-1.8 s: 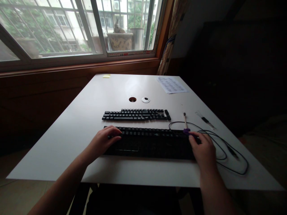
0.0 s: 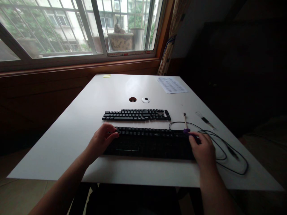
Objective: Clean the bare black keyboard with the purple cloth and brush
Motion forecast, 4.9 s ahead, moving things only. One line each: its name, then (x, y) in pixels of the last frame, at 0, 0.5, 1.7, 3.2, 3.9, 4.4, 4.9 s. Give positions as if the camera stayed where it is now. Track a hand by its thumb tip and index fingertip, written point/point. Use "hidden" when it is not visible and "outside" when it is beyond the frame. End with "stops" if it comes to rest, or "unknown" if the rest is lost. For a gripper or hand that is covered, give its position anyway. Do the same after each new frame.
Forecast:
left hand: (117, 134)/(114, 131) (118, 138)/(120, 136) (117, 143)/(123, 137) (104, 138)/(106, 126) (104, 138)/(106, 127) (103, 138)/(106, 127) (92, 113)/(92, 110)
right hand: (191, 137)/(190, 134) (191, 137)/(190, 134) (191, 137)/(190, 134) (123, 148)/(120, 137) (127, 147)/(119, 140) (126, 147)/(119, 142) (134, 117)/(126, 113)

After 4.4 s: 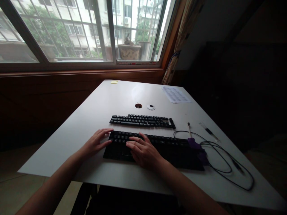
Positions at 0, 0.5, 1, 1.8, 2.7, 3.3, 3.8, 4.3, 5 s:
small black keycap: (129, 115) (129, 115) (129, 114) (130, 113) (132, 137) (132, 142) (131, 142) hidden hidden
left hand: (110, 141)/(113, 130) (100, 116)/(99, 113) stops
right hand: (132, 152)/(125, 146) (141, 123)/(134, 118) (132, 116)/(128, 115) (130, 112)/(129, 111) (133, 139)/(133, 138) (132, 144)/(131, 144) (133, 147)/(129, 144) (134, 151)/(128, 143) (132, 145)/(129, 142)

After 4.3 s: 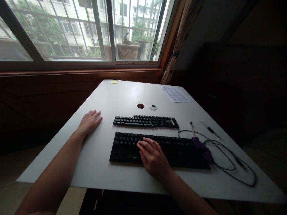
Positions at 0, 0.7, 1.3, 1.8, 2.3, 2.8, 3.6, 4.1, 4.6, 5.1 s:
small black keycap: hidden hidden hidden (152, 132) (152, 131) (153, 129) (158, 126) (162, 122) stops
right hand: (141, 152)/(135, 145) (138, 146)/(135, 143) (144, 142)/(142, 144) (157, 127)/(155, 128) (153, 132)/(151, 132) (156, 129)/(153, 127) (161, 123)/(157, 123) (165, 122)/(166, 122) (163, 124)/(165, 119) (165, 123)/(166, 118)

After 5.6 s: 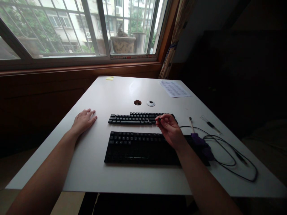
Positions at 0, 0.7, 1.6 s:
small black keycap: (158, 121) (153, 122) (133, 142)
right hand: (161, 120)/(162, 119) (154, 124)/(156, 120) (135, 145)/(132, 142)

